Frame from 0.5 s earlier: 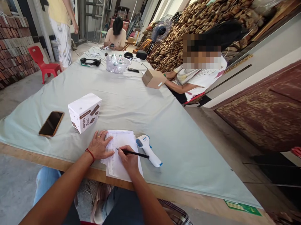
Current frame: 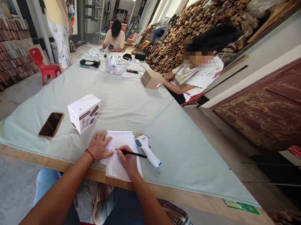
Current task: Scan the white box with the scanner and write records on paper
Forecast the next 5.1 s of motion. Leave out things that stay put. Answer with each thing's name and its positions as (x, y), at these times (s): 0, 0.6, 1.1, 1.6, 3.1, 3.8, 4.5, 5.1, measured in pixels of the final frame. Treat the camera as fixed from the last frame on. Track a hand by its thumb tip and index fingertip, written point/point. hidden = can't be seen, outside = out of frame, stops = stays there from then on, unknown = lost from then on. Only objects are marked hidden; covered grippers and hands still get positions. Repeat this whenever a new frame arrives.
black pen: (131, 153) (131, 153) (131, 153) (132, 153) (133, 154) (132, 154) (133, 154) (124, 145)
right hand: (118, 150)/(119, 152) (118, 150)/(119, 152) (119, 150)/(119, 152) (120, 149)/(119, 151) (120, 150)/(120, 152) (120, 150)/(120, 151) (120, 150)/(120, 152) (134, 143)/(128, 134)

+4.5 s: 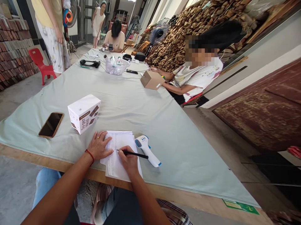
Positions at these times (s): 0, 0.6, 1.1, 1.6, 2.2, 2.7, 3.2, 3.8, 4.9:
white Super Meal box: (85, 114) (85, 114) (89, 113) (97, 119) (97, 120) (97, 120) (94, 117) (87, 107) (89, 115)
black pen: (133, 154) (124, 145) stops
white and blue handheld scanner: (147, 150) (147, 150) (143, 137) (113, 128) (109, 125) (110, 125) (120, 135) (157, 164) (145, 154)
left hand: (112, 151)/(112, 139) (89, 130)/(78, 124) (86, 122)/(79, 116) (90, 125)/(89, 120) (92, 126)/(89, 120) (92, 126)/(88, 120) (91, 126)/(80, 116) (97, 128)/(89, 117) (108, 142)/(109, 137)
right hand: (120, 150)/(120, 152) (134, 143)/(128, 135) (138, 138)/(138, 138) (109, 130)/(107, 138) (104, 128)/(103, 134) (105, 128)/(104, 135) (115, 138)/(113, 138) (151, 168)/(148, 160) (142, 158)/(146, 154)

